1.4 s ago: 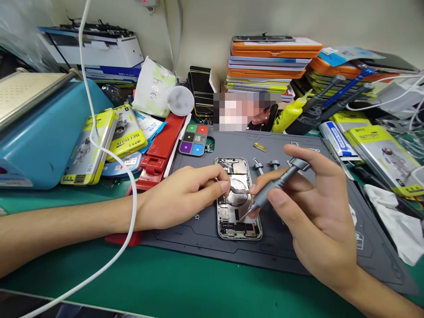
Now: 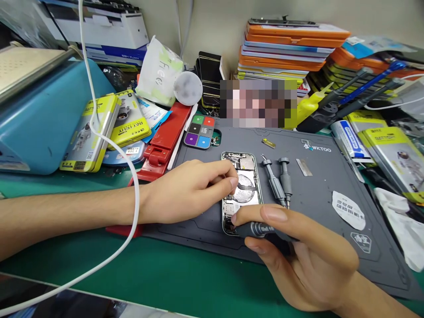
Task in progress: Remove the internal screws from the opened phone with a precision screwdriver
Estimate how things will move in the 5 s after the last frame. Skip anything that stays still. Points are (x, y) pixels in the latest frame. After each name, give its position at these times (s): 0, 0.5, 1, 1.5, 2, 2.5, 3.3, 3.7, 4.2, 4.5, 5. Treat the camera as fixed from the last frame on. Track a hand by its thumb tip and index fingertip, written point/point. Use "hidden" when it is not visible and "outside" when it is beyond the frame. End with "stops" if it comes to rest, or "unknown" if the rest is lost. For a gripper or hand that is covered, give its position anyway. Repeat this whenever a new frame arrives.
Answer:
gray precision screwdriver: (266, 231) (250, 239) (257, 242) hidden hidden hidden hidden hidden hidden hidden hidden
left hand: (239, 180)/(229, 194) (239, 181)/(230, 193) (242, 181)/(229, 195) (242, 181)/(226, 197) (243, 183)/(221, 197) stops
right hand: (250, 236)/(254, 207) (285, 284)/(236, 229) (277, 250)/(247, 233) (272, 256)/(240, 240) (267, 247)/(237, 238) (268, 242)/(243, 233) (254, 244)/(235, 237) (258, 252)/(238, 246) (265, 255)/(237, 251) (270, 249)/(237, 244) (271, 248)/(237, 243)

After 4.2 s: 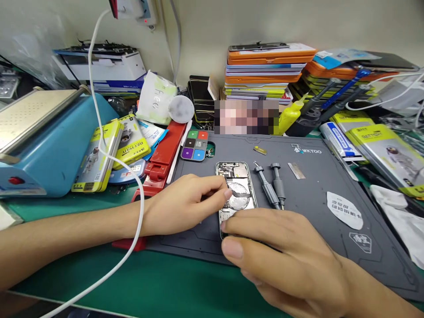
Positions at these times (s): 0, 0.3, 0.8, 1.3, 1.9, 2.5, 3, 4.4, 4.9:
gray precision screwdriver: hidden hidden hidden (289, 212) (280, 181) (280, 181) (274, 181) (269, 181) (281, 180)
left hand: (233, 191)/(214, 206) (233, 191)/(213, 204) (233, 191)/(214, 205) (233, 181)/(221, 196) (238, 208)/(240, 211) (238, 206)/(243, 210) (238, 208)/(243, 212) (239, 212)/(243, 216) (235, 184)/(230, 198)
right hand: (254, 258)/(223, 254) (259, 252)/(223, 247) (260, 251)/(223, 246) (257, 222)/(283, 184) (276, 187)/(301, 152) (277, 186)/(301, 150) (273, 184)/(295, 151) (265, 180)/(279, 150) (283, 182)/(300, 142)

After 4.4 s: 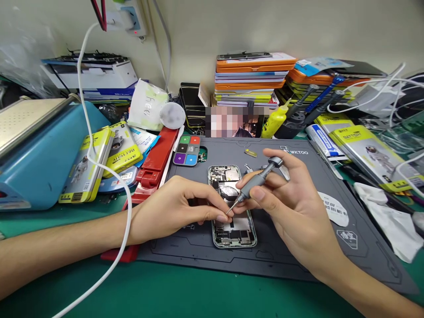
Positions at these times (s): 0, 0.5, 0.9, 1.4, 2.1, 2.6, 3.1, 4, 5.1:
gray precision screwdriver: (256, 183) (267, 181) (257, 208) (252, 198) (250, 227) (246, 232) (236, 238) hidden hidden
left hand: (229, 215)/(233, 219) (224, 187)/(221, 201) (218, 182)/(205, 200) (218, 182)/(207, 200) (218, 190)/(210, 205) (218, 190)/(212, 205) (221, 191)/(213, 207) (223, 197)/(215, 211) (224, 208)/(224, 220)
right hand: (252, 182)/(264, 153) (268, 184)/(281, 145) (247, 224)/(265, 182) (245, 214)/(256, 169) (248, 236)/(234, 202) (247, 239)/(231, 211) (257, 248)/(226, 229) (261, 244)/(225, 234) (253, 249)/(223, 244)

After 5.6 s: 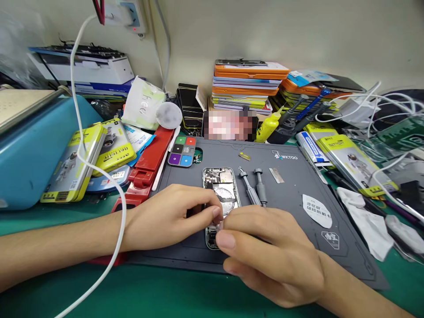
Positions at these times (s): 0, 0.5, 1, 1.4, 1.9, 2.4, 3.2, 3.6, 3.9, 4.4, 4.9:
gray precision screwdriver: hidden (282, 179) (263, 177) (246, 180) (244, 183) (240, 187) (244, 192) (245, 193) (259, 178) (246, 177) (242, 179)
opened phone: (223, 206) (225, 205) (225, 231) stops
left hand: (219, 210)/(219, 221) (221, 261)/(230, 240) (218, 313)/(221, 284) (212, 210)/(205, 219) (210, 210)/(203, 219) (212, 210)/(205, 218) (215, 213)/(216, 215) (215, 215)/(215, 213) (216, 218)/(215, 221) (219, 226)/(219, 225) (218, 221)/(220, 223)
right hand: (232, 257)/(213, 242) (280, 185)/(309, 143) (258, 185)/(280, 146) (241, 192)/(252, 156) (235, 195)/(245, 161) (248, 199)/(245, 167) (244, 204)/(256, 165) (244, 205)/(255, 166) (251, 190)/(270, 151) (242, 189)/(253, 153) (236, 192)/(247, 157)

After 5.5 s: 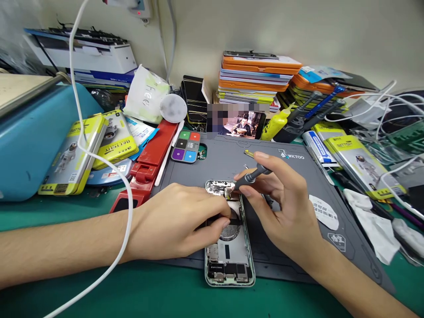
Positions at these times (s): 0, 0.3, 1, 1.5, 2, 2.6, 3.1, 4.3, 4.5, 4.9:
gray precision screwdriver: (251, 178) (249, 178) (262, 172) (256, 187) (287, 170) (278, 170) (273, 173) (268, 175) stops
opened phone: (229, 231) (229, 231) (229, 231) (229, 231) (229, 231) (227, 226) (223, 203) stops
left hand: (224, 220)/(226, 222) (224, 218)/(226, 222) (222, 205)/(222, 207) (223, 206)/(224, 210) (226, 230)/(229, 235) outside/(238, 295) (231, 278)/(232, 270) (223, 187)/(207, 204) (224, 189)/(209, 206) (224, 193)/(210, 208)
right hand: (243, 192)/(256, 154) (249, 192)/(254, 154) (255, 186)/(275, 146) (256, 203)/(274, 160) (284, 179)/(316, 141) (281, 175)/(300, 140) (274, 177)/(292, 141) (267, 183)/(285, 144) stops

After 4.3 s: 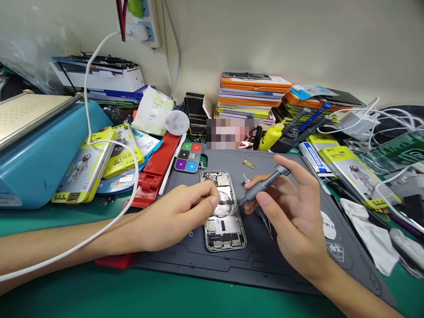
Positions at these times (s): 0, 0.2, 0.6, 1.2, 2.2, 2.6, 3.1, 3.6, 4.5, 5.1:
gray precision screwdriver: (262, 185) (263, 186) (262, 185) (264, 185) (263, 184) (263, 184) (263, 184) (263, 185) (258, 199) (232, 234)
left hand: (221, 196)/(208, 213) (222, 198)/(209, 214) (223, 202)/(210, 216) (223, 204)/(210, 217) (220, 200)/(207, 216) (220, 197)/(206, 214) (222, 196)/(206, 213) (220, 192)/(202, 209) (216, 192)/(200, 207) (222, 196)/(216, 203)
right hand: (262, 193)/(276, 158) (262, 191)/(277, 157) (262, 192)/(276, 157) (263, 191)/(277, 157) (263, 192)/(277, 157) (261, 191)/(276, 157) (263, 191)/(277, 157) (262, 192)/(278, 158) (256, 210)/(274, 171) (231, 244)/(229, 213)

